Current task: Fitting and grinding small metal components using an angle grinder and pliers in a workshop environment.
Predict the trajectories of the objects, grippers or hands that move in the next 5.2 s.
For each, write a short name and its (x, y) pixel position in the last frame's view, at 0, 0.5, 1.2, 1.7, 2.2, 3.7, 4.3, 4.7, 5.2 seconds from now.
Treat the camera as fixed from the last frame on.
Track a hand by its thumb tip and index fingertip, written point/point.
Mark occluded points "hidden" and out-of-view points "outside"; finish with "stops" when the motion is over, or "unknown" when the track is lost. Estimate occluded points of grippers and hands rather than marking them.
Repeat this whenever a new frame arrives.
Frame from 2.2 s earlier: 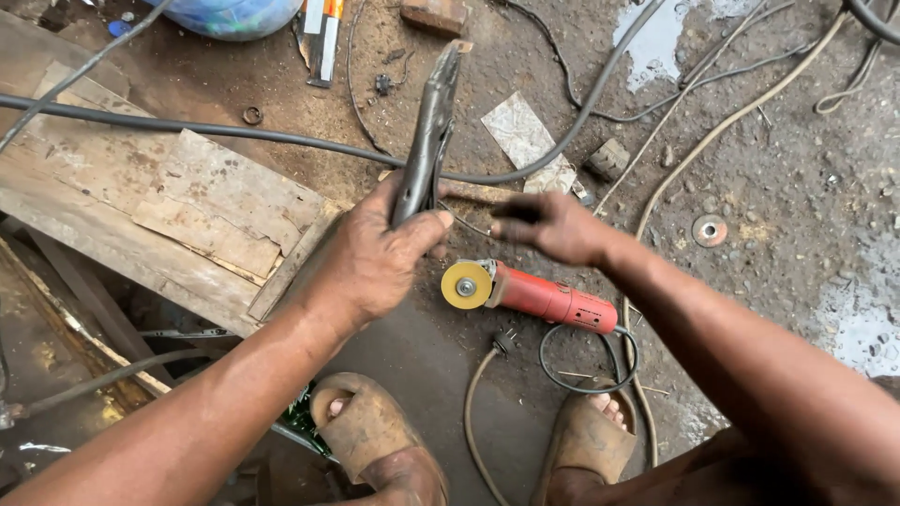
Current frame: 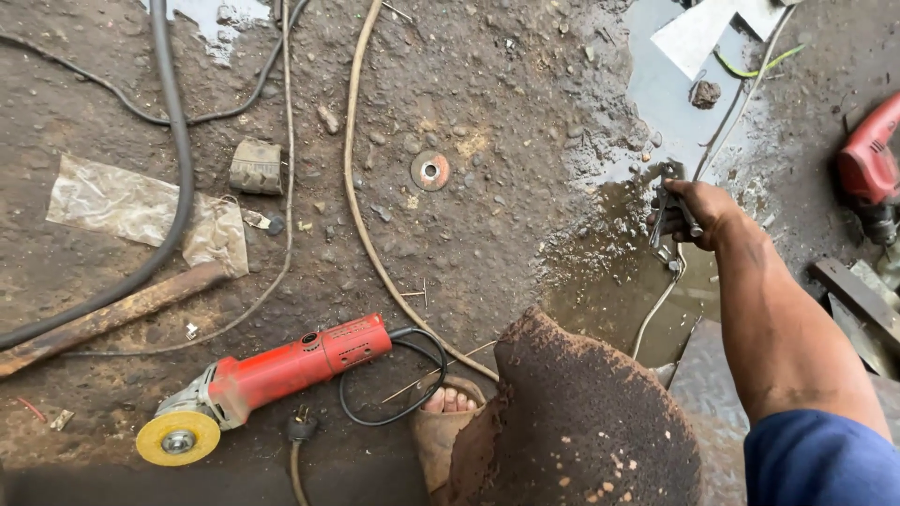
steel locking pliers: (669, 225) (674, 207) (447, 207) outside outside outside outside outside (58, 441)
small metal washer: hidden hidden (367, 151) outside hidden hidden hidden hidden hidden
right hand: (671, 184)/(664, 198) (672, 183)/(652, 196) (465, 250)/(432, 179) outside/(83, 493) outside (33, 424)/(62, 384) (38, 432)/(78, 403) (17, 448)/(47, 412) (34, 437)/(75, 417)

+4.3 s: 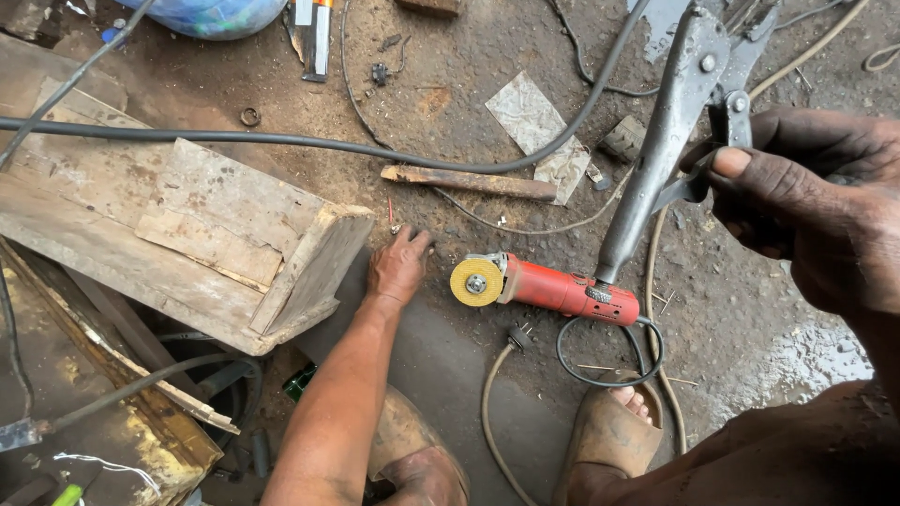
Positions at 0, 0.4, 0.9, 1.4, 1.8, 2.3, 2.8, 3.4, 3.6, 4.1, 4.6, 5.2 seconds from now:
red angle grinder with yellow disc: (546, 288) (546, 288) (546, 288) (546, 288) (546, 288) (546, 288) (546, 288) (546, 288) (546, 288) (546, 288) (526, 283) (623, 246)
steel locking pliers: (683, 129) (675, 135) (691, 176) (841, 226) (633, 240) (629, 229) (632, 226) (646, 185) (683, 149) (605, 145) (281, 126) (487, 199)
small metal washer: hidden hidden hidden (505, 110) (540, 136) (590, 158) (599, 160) (621, 107) (698, 38) (693, 2) outside (552, 62)
left hand: (427, 234)/(412, 225) (402, 249)/(432, 222) (422, 218)/(425, 208) (496, 115)/(494, 90) (523, 140)/(543, 111) (570, 167)/(592, 142) (583, 174)/(603, 148) (563, 174)/(571, 127) (671, 326)/(643, 175) (573, 253)/(542, 168) (320, 236)/(310, 172) (517, 299)/(487, 229)
right hand: (720, 159)/(706, 164) (714, 160)/(690, 159) (732, 158)/(693, 171) (893, 287)/(665, 146) (610, 289)/(579, 257) (614, 268)/(613, 176) (622, 263)/(618, 173) (615, 213)/(618, 194) (637, 163)/(640, 112) (637, 161)/(629, 99) (531, 311)/(531, 259) (597, 221)/(596, 211)

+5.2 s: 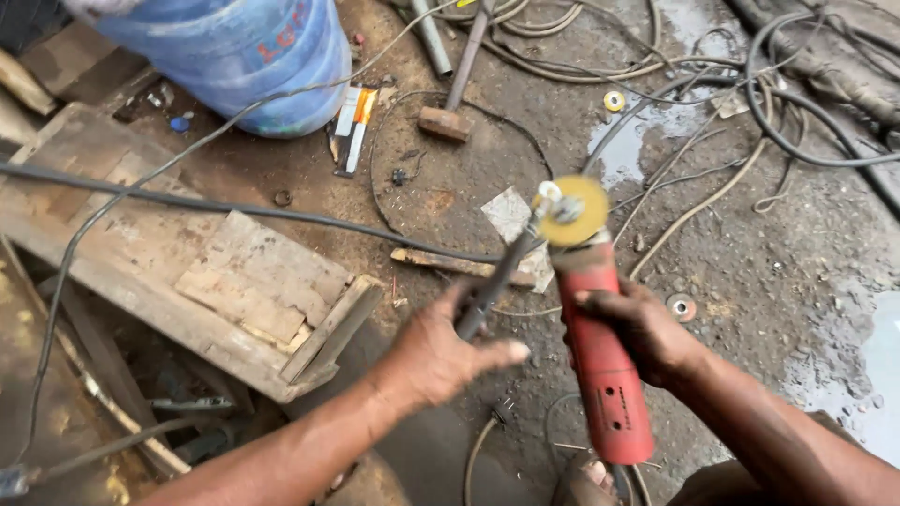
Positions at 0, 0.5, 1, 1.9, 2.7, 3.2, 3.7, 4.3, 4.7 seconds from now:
red angle grinder with yellow disc: (595, 323) (628, 272) (684, 267) (571, 328) (505, 312) (501, 312) (498, 312) (528, 307) (548, 298)
steel locking pliers: (499, 278) (550, 292) (544, 294) (330, 300) (343, 307) (344, 309) (344, 310) (342, 307) (325, 262)
small metal washer: (548, 193) (579, 205) (561, 201) (386, 260) (408, 276) (411, 278) (420, 279) (430, 281) (430, 281)
left hand: (522, 353)/(495, 302) (588, 382)/(541, 313) (594, 383)/(572, 307) (325, 344)/(309, 313) (337, 327)/(320, 294) (342, 328)/(324, 295) (340, 329)/(325, 298) (333, 330)/(325, 298) (340, 319)/(341, 294)
right hand: (576, 303)/(573, 297) (600, 238)/(595, 243) (643, 231)/(623, 242) (525, 339)/(550, 300) (491, 345)/(512, 308) (485, 345)/(505, 308) (485, 345)/(506, 309) (506, 323)/(530, 307) (531, 288)/(542, 294)

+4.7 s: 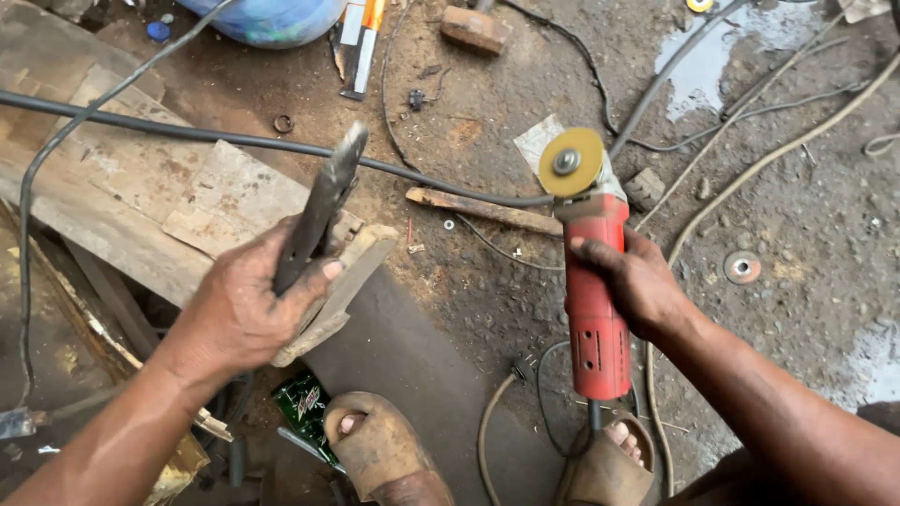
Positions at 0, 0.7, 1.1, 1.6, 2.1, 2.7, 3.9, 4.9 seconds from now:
red angle grinder with yellow disc: (595, 267) (757, 254) (823, 266) outside (844, 262) (894, 231) outside (761, 319)
steel locking pliers: (321, 208) (572, 259) (596, 265) (615, 281) (564, 234) (498, 345) (493, 313) (493, 313)
left hand: (338, 279)/(340, 248) (629, 356)/(563, 275) (644, 347)/(599, 271) (668, 370)/(624, 296) (645, 331)/(550, 231) (492, 359)/(482, 337) (433, 249)/(431, 237) (439, 240)/(437, 230)
right hand: (569, 244)/(580, 249) (732, 173)/(698, 185) (789, 187)/(736, 193) (886, 200)/(757, 185) (803, 164)/(765, 175) (871, 145)/(825, 135) outside (766, 297)/(757, 294)

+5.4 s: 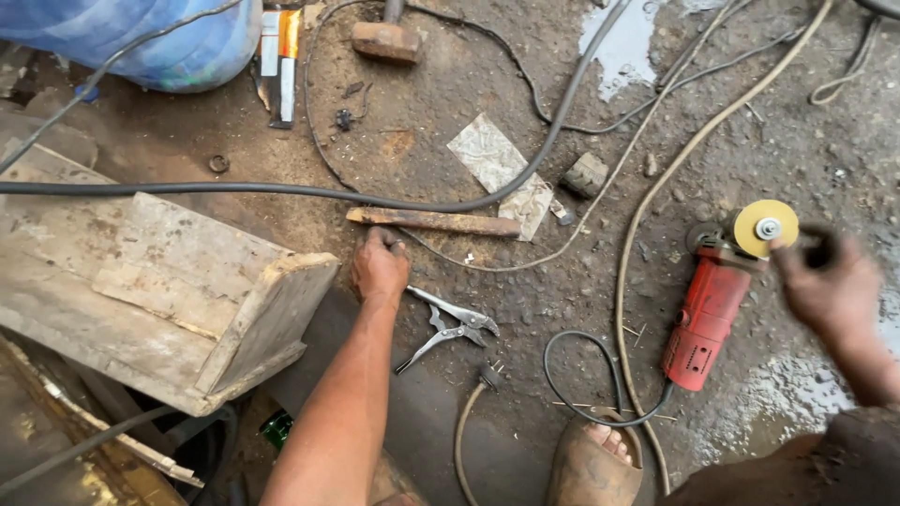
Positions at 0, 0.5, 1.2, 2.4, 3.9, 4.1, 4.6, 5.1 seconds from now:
steel locking pliers: (450, 323) (433, 338) (441, 331) (411, 286) (466, 310) (467, 309) (466, 309) (490, 276)
small metal washer: hidden hidden hidden hidden (352, 270) (350, 273) (354, 272) (304, 269)
left hand: (398, 249)/(394, 244) (311, 226)/(317, 208) (273, 226)/(285, 236) (396, 252)/(446, 259) (356, 268)/(380, 279) (356, 268)/(377, 285) (358, 269)/(376, 290) (353, 261)/(368, 272)
right hand: (764, 242)/(784, 239) (430, 333)/(422, 329) (452, 327)/(459, 306) (474, 416)/(399, 373) (448, 346)/(432, 278) (447, 343)/(434, 281) (448, 341)/(436, 278) (455, 310)/(450, 259)

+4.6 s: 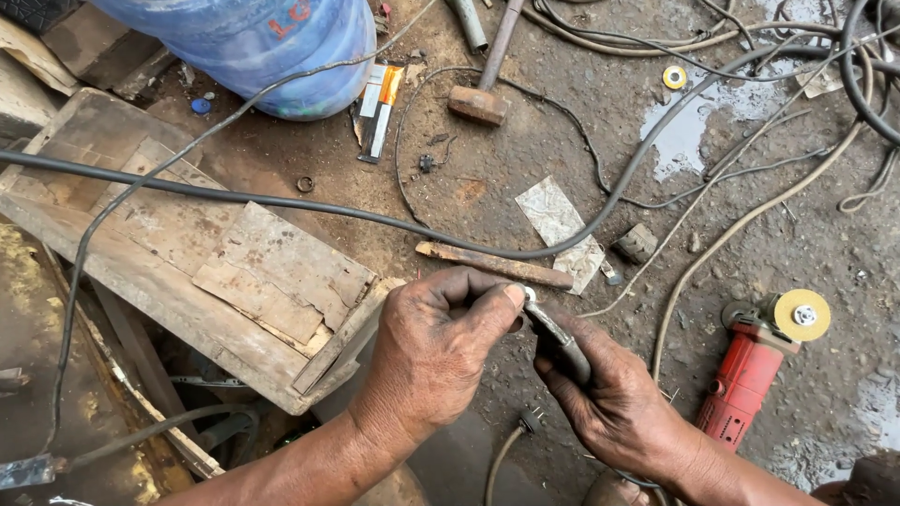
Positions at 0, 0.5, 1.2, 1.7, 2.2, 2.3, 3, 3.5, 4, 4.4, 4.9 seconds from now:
steel locking pliers: (558, 342) (581, 316) (592, 373) (625, 304) (636, 295) (634, 298) (635, 313) (643, 319) (625, 320) (617, 315) (619, 339)
small metal washer: (527, 294) (507, 286) (515, 274) (531, 329) hidden hidden hidden hidden hidden hidden hidden
left hand: (512, 292)/(520, 312) (496, 285)/(503, 296) (502, 271)/(507, 278) (519, 324)/(527, 343) (545, 321)/(554, 341) (548, 323)/(559, 343) (564, 331)/(582, 345) (577, 332)/(594, 350) (544, 312)/(554, 330) (556, 313)/(575, 325) (552, 330)/(567, 340)
right hand: (544, 367)/(538, 310) (551, 341)/(547, 296) (576, 397)/(532, 381) (600, 319)/(560, 302) (606, 294)/(571, 292) (607, 296)/(571, 293) (613, 304)/(578, 304) (622, 317)/(581, 312) (594, 329)/(577, 338) (592, 305)/(588, 324) (605, 343)/(601, 356)

